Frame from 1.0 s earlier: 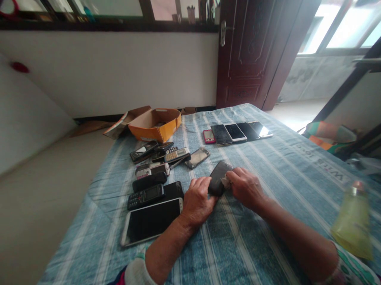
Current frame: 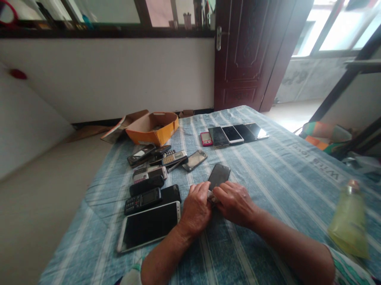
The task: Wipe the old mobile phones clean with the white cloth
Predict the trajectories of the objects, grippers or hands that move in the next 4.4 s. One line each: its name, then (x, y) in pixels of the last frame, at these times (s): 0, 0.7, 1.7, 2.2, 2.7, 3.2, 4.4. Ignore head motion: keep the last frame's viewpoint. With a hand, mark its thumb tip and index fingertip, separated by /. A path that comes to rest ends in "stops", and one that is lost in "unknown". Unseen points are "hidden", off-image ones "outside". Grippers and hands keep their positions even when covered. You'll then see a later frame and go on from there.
black smartphone: (218, 178) (219, 182) (225, 181) (232, 174) (226, 168) (225, 165) (217, 177)
white cloth: (213, 197) (229, 171) (233, 165) (235, 163) (236, 172) (236, 168) (223, 175)
left hand: (206, 199)/(211, 185) (211, 199)/(213, 184) (228, 173)/(222, 163) (233, 182)/(228, 158) (231, 176)/(223, 152) (232, 170)/(223, 148) (224, 186)/(214, 164)
right hand: (218, 197)/(218, 200) (236, 173)/(235, 174) (239, 166)/(236, 163) (237, 166)/(231, 160) (237, 173)/(235, 176) (231, 172)/(228, 170) (229, 177)/(221, 176)

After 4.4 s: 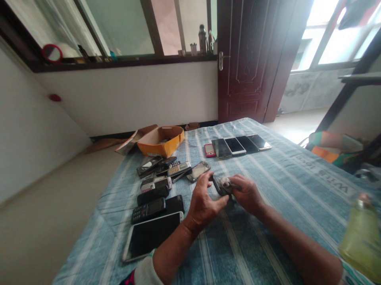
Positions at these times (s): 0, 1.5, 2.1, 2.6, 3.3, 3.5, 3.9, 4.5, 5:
black smartphone: (220, 188) (217, 194) (224, 192) (225, 192) (224, 193) (225, 194) (223, 194) (231, 190) (221, 196)
white cloth: (227, 185) (223, 187) (214, 187) (218, 189) (220, 192) (217, 195) (224, 192) (223, 188) (222, 185)
left hand: (227, 196)/(217, 174) (221, 204)/(211, 182) (220, 202)/(213, 186) (221, 204)/(215, 190) (221, 207)/(216, 191) (220, 207)/(216, 192) (220, 208)/(214, 190) stops
right hand: (232, 188)/(225, 186) (229, 193)/(219, 188) (217, 193)/(208, 193) (223, 196)/(214, 191) (228, 199)/(217, 195) (226, 199)/(215, 195) (231, 198)/(223, 193) (217, 200)/(204, 197) (228, 189)/(219, 187)

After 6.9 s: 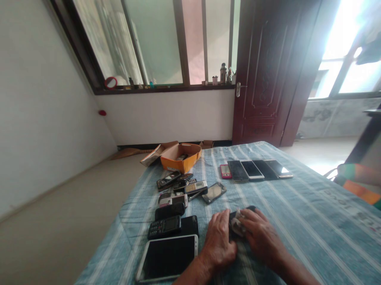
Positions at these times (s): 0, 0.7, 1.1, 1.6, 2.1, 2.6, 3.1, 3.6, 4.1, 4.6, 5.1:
black smartphone: (243, 219) (251, 215) (240, 222) (240, 222) (241, 221) (241, 221) (247, 217) (249, 217) (243, 222) (247, 216) (241, 220)
white cloth: (238, 225) (232, 214) (243, 212) (244, 219) (246, 223) (251, 223) (233, 225) (232, 230) (258, 220) (236, 221) (252, 216)
left hand: (231, 245)/(229, 211) (233, 241)/(230, 210) (234, 240)/(229, 209) (234, 240)/(229, 211) (235, 240)/(231, 210) (236, 241)/(231, 212) (234, 245)/(232, 214) (234, 249)/(232, 212) (240, 246)/(233, 213) (233, 238)/(232, 214) (236, 239)/(232, 214)
right hand: (248, 228)/(235, 222) (241, 226)/(226, 215) (249, 216)/(242, 213) (251, 224)/(244, 220) (252, 227)/(248, 231) (258, 225)/(254, 231) (238, 234)/(231, 237) (233, 237)/(225, 237) (264, 221)/(259, 227) (247, 231)/(234, 222) (260, 222)/(249, 219)

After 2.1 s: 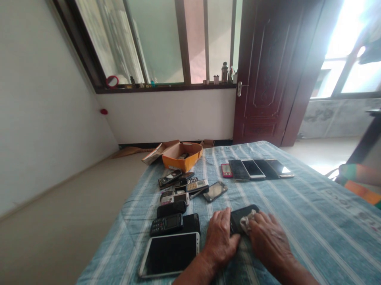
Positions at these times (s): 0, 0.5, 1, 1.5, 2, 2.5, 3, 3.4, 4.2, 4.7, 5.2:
black smartphone: (242, 219) (242, 219) (248, 215) (249, 215) (243, 220) (247, 214) (242, 218) (248, 215) (242, 219) (249, 215) (243, 220)
white cloth: (247, 221) (252, 222) (234, 224) (233, 228) (259, 218) (237, 219) (253, 214) (239, 220) (249, 214) (238, 220) (251, 213)
left hand: (235, 238)/(232, 209) (237, 239)/(232, 211) (235, 242)/(233, 212) (235, 247)/(232, 210) (241, 244)/(234, 211) (233, 236)/(233, 212) (237, 237)/(233, 212) (234, 235)/(233, 212) (236, 237)/(233, 213) (234, 235)/(234, 214) (237, 236)/(234, 214)
right hand: (253, 225)/(248, 230) (259, 223)/(254, 229) (238, 232)/(232, 235) (234, 235)/(226, 235) (265, 219)/(259, 226) (247, 229)/(235, 220) (261, 220)/(250, 217) (246, 228)/(236, 221) (255, 222)/(246, 219) (245, 229)/(236, 225) (257, 219)/(248, 217)

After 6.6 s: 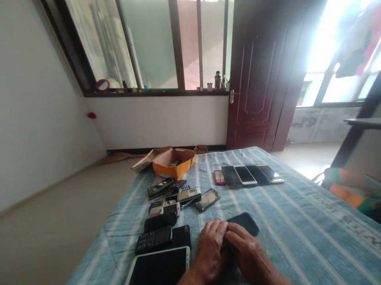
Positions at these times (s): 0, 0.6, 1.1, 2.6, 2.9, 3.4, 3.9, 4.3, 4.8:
black smartphone: (242, 225) (242, 223) (243, 225) (236, 231) (243, 226) (244, 225) (234, 231) stops
white cloth: hidden (231, 237) (228, 236) hidden (225, 230) (225, 226) (240, 214) (228, 216) (245, 214)
left hand: (231, 249)/(232, 230) (226, 241)/(232, 234) (224, 245)/(231, 234) (229, 253)/(229, 224) (228, 255)/(227, 220) (228, 250)/(225, 217) (229, 250)/(226, 217) (229, 250)/(223, 215) (230, 250)/(227, 217)
right hand: (234, 244)/(218, 236) (244, 248)/(226, 235) (236, 240)/(228, 239) unknown

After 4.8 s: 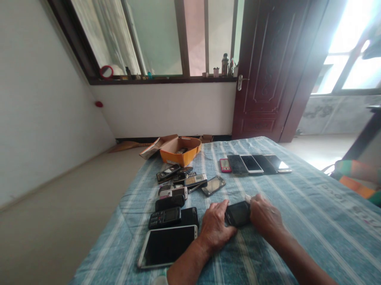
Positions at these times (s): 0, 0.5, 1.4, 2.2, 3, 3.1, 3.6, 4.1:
black smartphone: (238, 214) (246, 210) (248, 209) (249, 208) (239, 214) (239, 213) (245, 210) (245, 210)
white cloth: (248, 199) (231, 211) (228, 207) (228, 203) (251, 204) (249, 208) (236, 214) (230, 214)
left hand: (233, 230)/(230, 201) (233, 228)/(230, 201) (233, 225)/(228, 198) (235, 227)/(226, 197) (233, 231)/(229, 200) (233, 230)/(229, 200) (230, 225)/(229, 201) (231, 237)/(231, 202)
right hand: (256, 207)/(252, 210) (238, 220)/(231, 219) (230, 216)/(225, 213) (231, 213)/(226, 211) (260, 212)/(253, 213) (260, 214)/(253, 215) (240, 229)/(231, 229) (234, 229)/(227, 232)

